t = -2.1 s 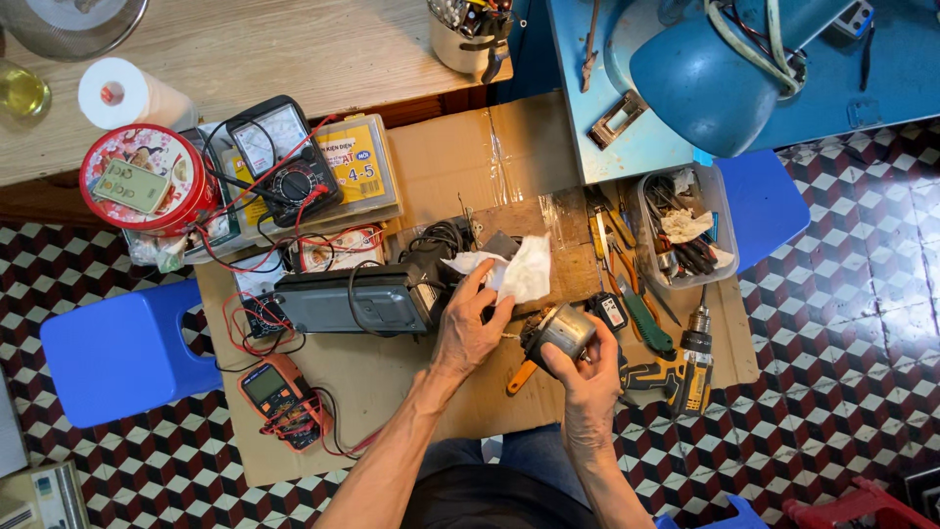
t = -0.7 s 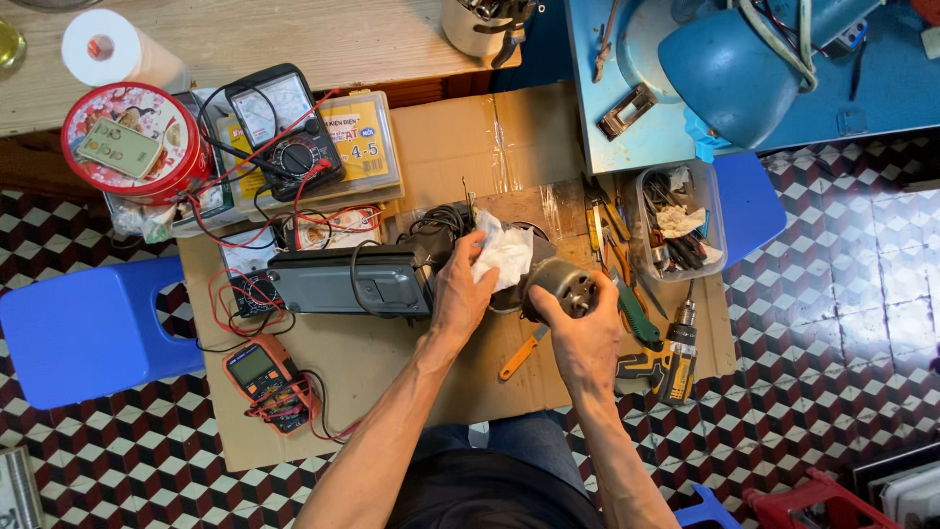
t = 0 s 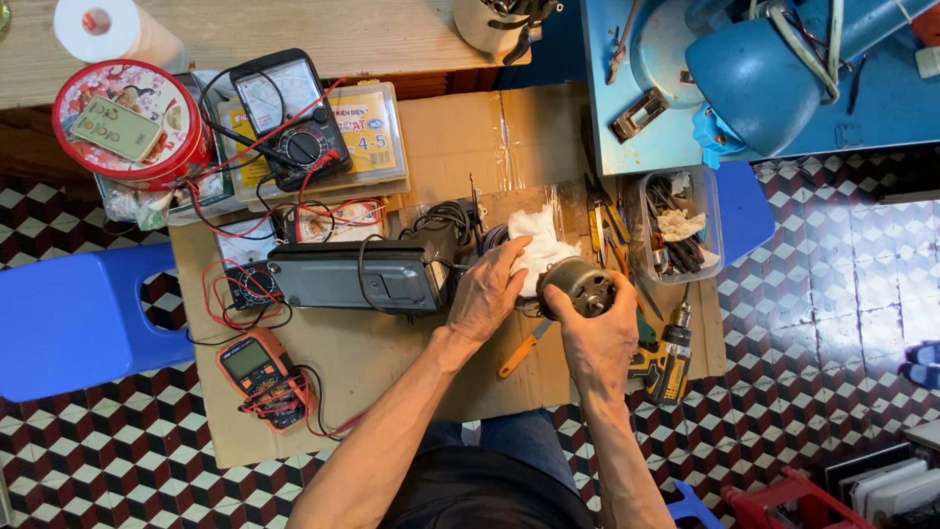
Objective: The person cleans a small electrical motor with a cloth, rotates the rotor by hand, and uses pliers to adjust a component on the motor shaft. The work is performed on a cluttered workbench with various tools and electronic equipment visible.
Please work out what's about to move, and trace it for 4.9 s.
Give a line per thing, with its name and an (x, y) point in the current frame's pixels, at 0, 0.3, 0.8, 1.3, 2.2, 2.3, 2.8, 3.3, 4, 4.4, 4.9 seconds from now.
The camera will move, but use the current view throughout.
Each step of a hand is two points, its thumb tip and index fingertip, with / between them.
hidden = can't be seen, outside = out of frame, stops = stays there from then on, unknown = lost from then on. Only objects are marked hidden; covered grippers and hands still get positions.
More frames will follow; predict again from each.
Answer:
small round metal electric motor: (577, 289) (556, 262) (547, 250) (543, 254) (525, 236) (524, 233) (521, 242) (506, 243) (496, 243) (499, 245) (506, 241)
white cleaning tissue: (538, 244) (532, 235) (529, 229) (530, 225) (533, 209) stops
crumpled beige scrap: (680, 225) (680, 225) (680, 225) (680, 225) (680, 225) (680, 225) (680, 225) (680, 225) (678, 215) (689, 185) (688, 186)
left hand: (529, 274)/(530, 237) (514, 270)/(518, 222) (516, 273)/(485, 234) (507, 256)/(491, 239) (496, 240)/(490, 217) (494, 240)/(488, 217) (490, 243)/(475, 209) (486, 267)/(463, 219) (500, 259)/(481, 239) (500, 257)/(488, 246) (513, 254)/(481, 225)
right hand: (551, 294)/(608, 277) (528, 269)/(591, 241) (520, 256)/(578, 237) (514, 262)/(572, 246) (495, 245)/(554, 236) (492, 240)/(551, 234) (515, 250)/(570, 217) (675, 232)/(682, 206) (662, 210)/(654, 201) (681, 201)/(674, 195) (576, 250)/(570, 237)

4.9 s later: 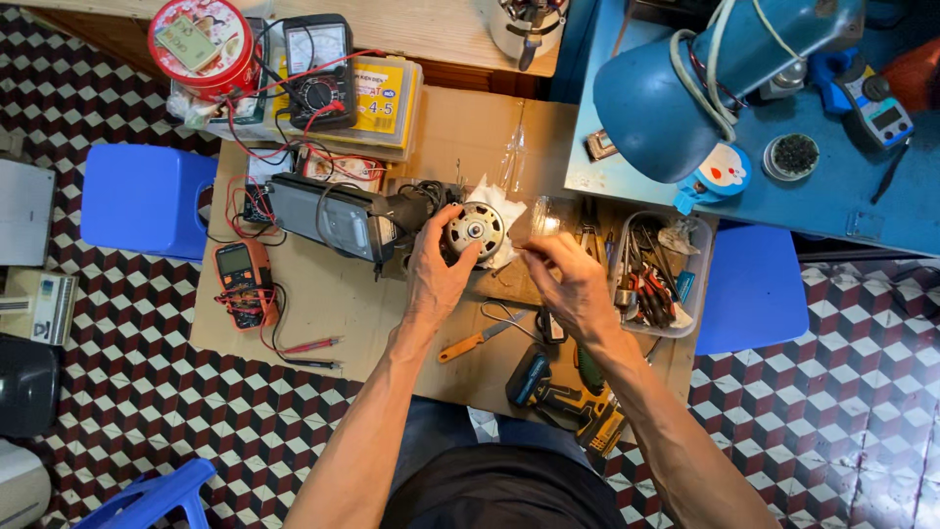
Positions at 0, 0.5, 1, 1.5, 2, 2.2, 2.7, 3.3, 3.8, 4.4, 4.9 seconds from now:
small round metal electric motor: (474, 232) (482, 233) (491, 237) (492, 241) (491, 235) (486, 235) (478, 237) (478, 239) (479, 236) (490, 237) (529, 240)
white cleaning tissue: (496, 207) (496, 207) (496, 207) (496, 207) (496, 207) (496, 207) (496, 207) (496, 207) (496, 207) (496, 207) (477, 215)
left hand: (477, 246)/(456, 210) (502, 261)/(473, 197) (504, 266)/(478, 206) (502, 268)/(479, 207) (499, 266)/(473, 201) (463, 244)/(448, 201) (466, 238)/(458, 204) (460, 243)/(460, 213) (453, 220)/(455, 212) (465, 247)/(466, 227) (486, 242)/(478, 217)
right hand: (528, 258)/(528, 245) (490, 241)/(492, 228) (494, 245)/(495, 231) (493, 247)/(497, 234) (545, 263)/(553, 252) (541, 266)/(548, 256) (525, 281)/(532, 272) (588, 308)/(594, 300) (473, 247)/(499, 222) (472, 254)/(518, 204) (506, 253)/(559, 213)

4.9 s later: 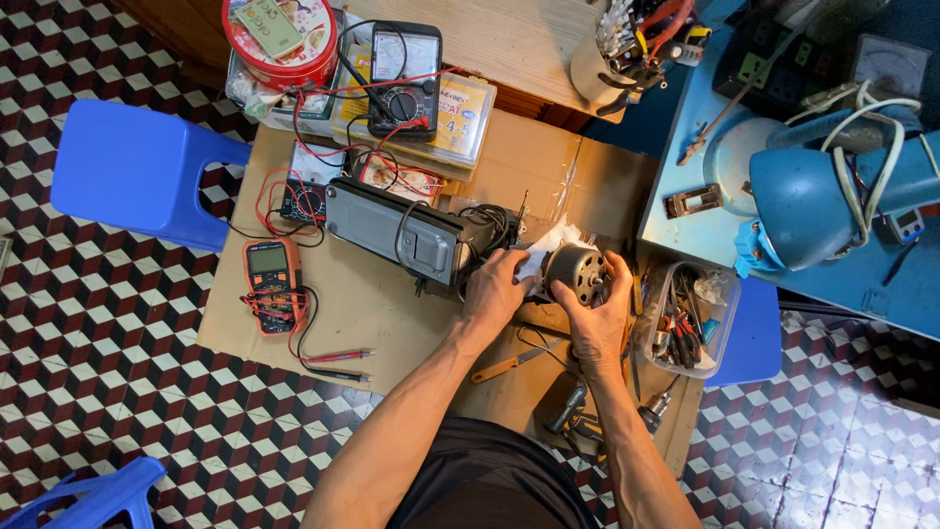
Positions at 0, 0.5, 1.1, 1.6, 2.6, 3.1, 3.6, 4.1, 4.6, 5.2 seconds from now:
small round metal electric motor: (577, 275) (582, 289) (577, 296) (549, 286) (528, 286) (534, 286) (541, 290) stops
white cleaning tissue: (545, 250) (439, 319) hidden hidden hidden hidden hidden hidden hidden hidden
left hand: (537, 273)/(531, 247) (430, 328)/(421, 325) (458, 278)/(452, 273) (530, 279)/(528, 261) (523, 265)/(538, 260) (532, 282)/(532, 253) (533, 287)/(537, 256) (535, 297)/(532, 258) (543, 296)/(535, 253) (557, 308)/(541, 245)
right hand: (555, 286)/(608, 253) (560, 297)/(612, 265) (552, 306)/(604, 275) (519, 301)/(578, 262) (507, 315)/(550, 254) (550, 300)/(561, 284) (556, 302)/(558, 287) (554, 298)/(565, 300) (556, 313)/(571, 306) (563, 309)/(558, 322)

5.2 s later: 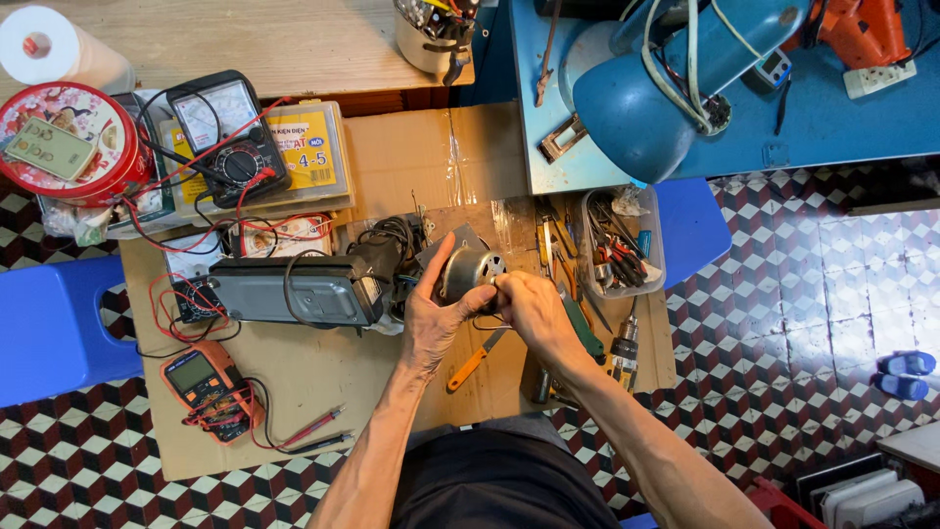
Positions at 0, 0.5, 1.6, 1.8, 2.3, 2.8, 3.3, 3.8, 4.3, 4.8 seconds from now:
small round metal electric motor: (474, 278) (474, 280) (453, 272) (447, 272) (431, 274) (453, 268) (458, 266) (461, 274) (434, 279) (458, 275)
red and black handled long-nose pliers: hidden hidden (620, 252) (620, 252) (620, 252) (614, 244) (666, 250) (606, 291) (533, 343) (537, 312)
left hand: (489, 295)/(454, 235) (481, 293)/(461, 236) (430, 263)/(440, 238) (425, 262)/(438, 239) (401, 259)/(408, 253) (429, 250)/(433, 242) (436, 245)/(440, 240) (444, 266)/(446, 237) (402, 265)/(425, 244) (445, 267)/(438, 240)
right hand: (503, 286)/(506, 299) (500, 296)/(511, 289) (594, 270)/(593, 274) (609, 261)/(628, 244) (639, 246)/(640, 235) (610, 251)/(614, 238) (659, 271)/(670, 268) (596, 320)/(565, 289) (530, 356)/(496, 355) (530, 331)/(533, 292)

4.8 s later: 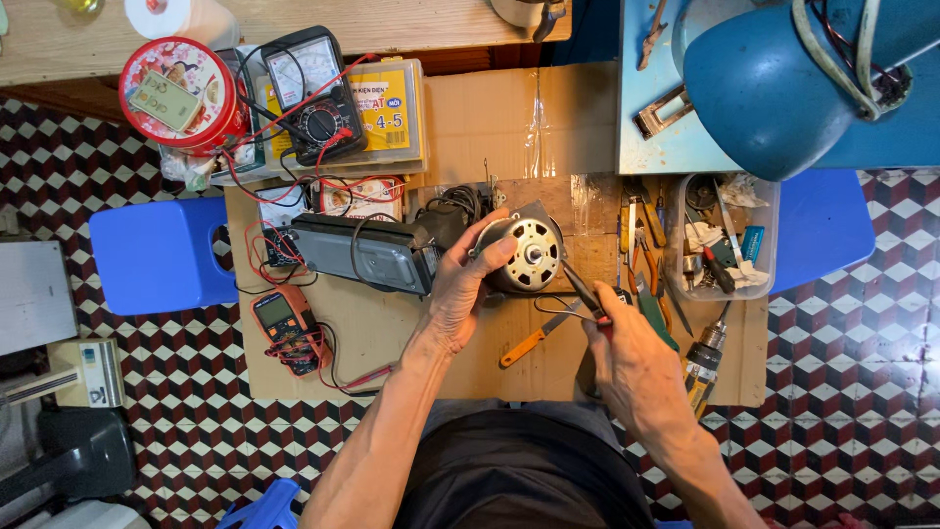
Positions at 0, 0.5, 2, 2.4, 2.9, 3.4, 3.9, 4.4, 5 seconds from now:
small round metal electric motor: (521, 254) (532, 256) (522, 268) (522, 269) (522, 275) (529, 259) (525, 267) (529, 294) (540, 258)
red and black handled long-nose pliers: (599, 312) (608, 292) (578, 307) (580, 303) (583, 308) (546, 316) (548, 319) (584, 322) (537, 315)
left hand: (507, 246)/(505, 215) (545, 273)/(523, 213) (505, 246)/(533, 227) (508, 242)/(540, 230) (515, 249)/(549, 240) (508, 240)/(531, 214) (503, 246)/(530, 224) (527, 267)/(564, 264) (515, 245)/(529, 215)
right hand: (591, 325)/(601, 283) (632, 315)/(623, 265) (590, 319)/(575, 341) (589, 318)/(590, 351) (593, 323)/(609, 351) (553, 327)/(525, 348) (565, 328)/(541, 349) (599, 332)/(628, 366) (531, 327)/(516, 350)

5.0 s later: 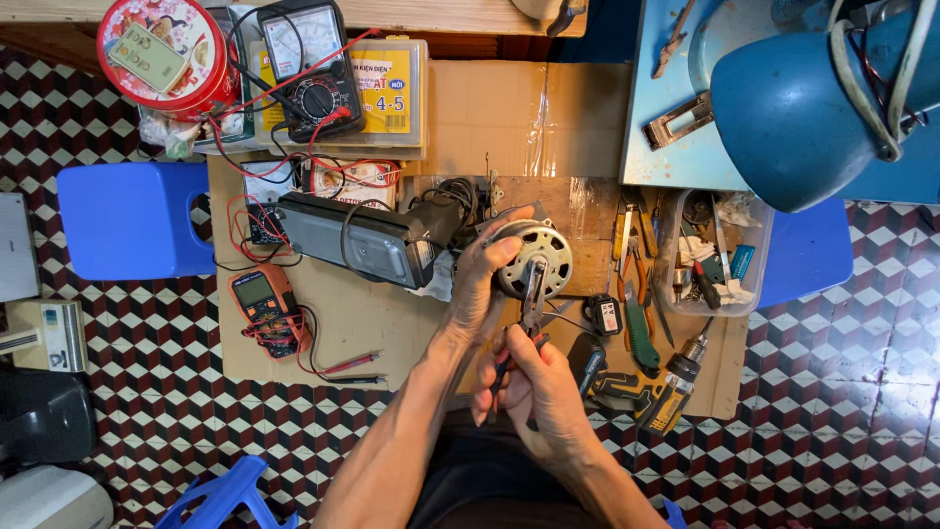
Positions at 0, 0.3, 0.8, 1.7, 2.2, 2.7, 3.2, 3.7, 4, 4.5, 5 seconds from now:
small round metal electric motor: (533, 260) (525, 269) (523, 280) (540, 268) (534, 282) (545, 274) (548, 253) (537, 244) (525, 254) (516, 277) (523, 266)
red and black handled long-nose pliers: (529, 322) (543, 328) (573, 324) (555, 321) (583, 328) (560, 333) (545, 310) (539, 302) (540, 311) (530, 337) (517, 325)
left hand: (510, 246)/(526, 215) (511, 242)/(544, 229) (529, 250)/(562, 253) (530, 237)/(560, 228) (544, 254)/(575, 258) (549, 239)/(580, 239) (534, 225)/(553, 208) (501, 225)/(522, 197) (499, 204)/(524, 213) (515, 221)/(533, 246) (505, 208)/(531, 231)
right hand: (520, 330)/(502, 352) (544, 342)/(515, 355) (565, 351)/(591, 383) (558, 334)/(529, 356) (579, 360)/(602, 388) (550, 345)/(547, 374) (550, 313)/(516, 342) (541, 304)/(513, 336) (532, 316)/(520, 350) (518, 347)/(517, 378) (509, 327)/(488, 352)

